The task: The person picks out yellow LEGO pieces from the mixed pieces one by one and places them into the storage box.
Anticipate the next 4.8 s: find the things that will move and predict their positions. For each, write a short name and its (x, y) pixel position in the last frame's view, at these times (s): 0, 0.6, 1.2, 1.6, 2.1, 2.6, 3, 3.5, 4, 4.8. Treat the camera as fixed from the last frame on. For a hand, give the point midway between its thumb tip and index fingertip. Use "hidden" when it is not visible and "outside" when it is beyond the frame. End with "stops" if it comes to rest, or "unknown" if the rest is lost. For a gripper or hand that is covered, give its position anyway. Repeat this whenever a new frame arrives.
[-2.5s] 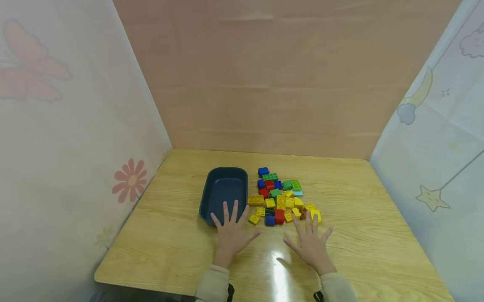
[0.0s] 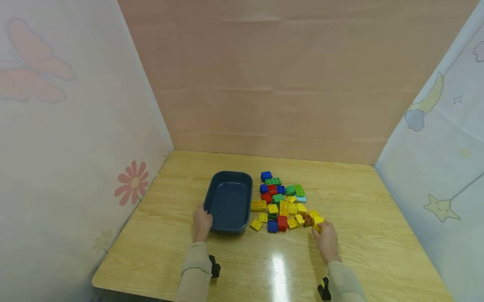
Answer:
yellow square LEGO brick: (318, 221) (318, 222) (318, 218) (313, 216) (308, 213) (302, 211) (296, 211) (284, 208) (268, 207) (236, 214)
right hand: (321, 230) (323, 232) (322, 227) (318, 225) (312, 222) (307, 221) (300, 220) (288, 218) (272, 218) (240, 224)

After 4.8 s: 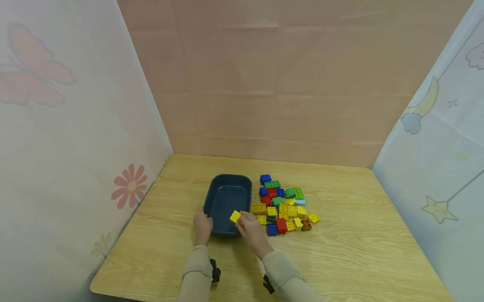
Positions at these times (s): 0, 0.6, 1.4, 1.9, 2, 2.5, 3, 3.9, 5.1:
yellow square LEGO brick: (236, 217) (227, 221) (226, 227) stops
right hand: (239, 227) (231, 229) (229, 233) (231, 236) (231, 235) (229, 230) (240, 221) (284, 216) (299, 227)

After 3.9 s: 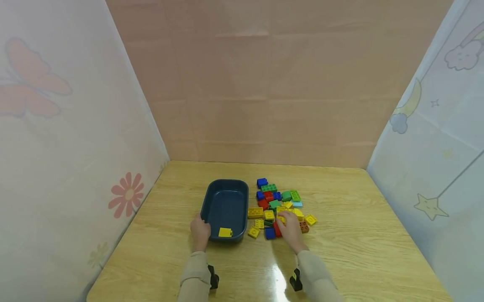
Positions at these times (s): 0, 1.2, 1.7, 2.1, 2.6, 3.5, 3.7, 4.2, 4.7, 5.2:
yellow square LEGO brick: hidden (294, 226) (294, 227) (293, 227) (293, 227) (293, 223) (289, 219) (270, 215) (251, 215) (239, 221)
right hand: (281, 219) (297, 229) (297, 231) (296, 233) (296, 232) (296, 227) (290, 224) (271, 218) (252, 220) (240, 227)

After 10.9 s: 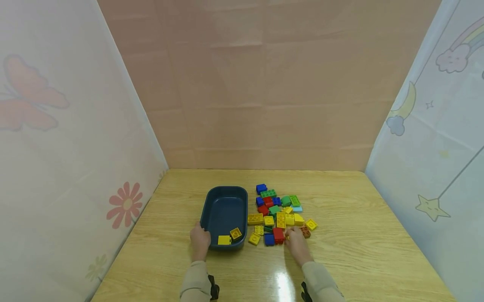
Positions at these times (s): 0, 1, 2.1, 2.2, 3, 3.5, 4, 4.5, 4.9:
small yellow LEGO brick: (287, 234) (285, 225) (249, 221) (246, 222) hidden hidden (233, 238) stops
right hand: (290, 242) (287, 232) (251, 228) (248, 230) (233, 243) (233, 245) (234, 247) (238, 236) (249, 230)

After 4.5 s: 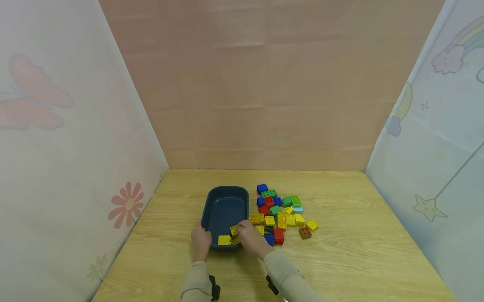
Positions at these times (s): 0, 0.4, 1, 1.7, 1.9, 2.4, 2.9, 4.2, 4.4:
yellow sloped LEGO brick: (299, 220) (299, 220) (299, 220) (299, 217) (299, 217) (300, 218) hidden (265, 206) (253, 210)
right hand: (240, 236) (250, 230) (277, 221) (295, 223) (297, 223) (303, 223) (303, 223) (268, 209) (257, 213)

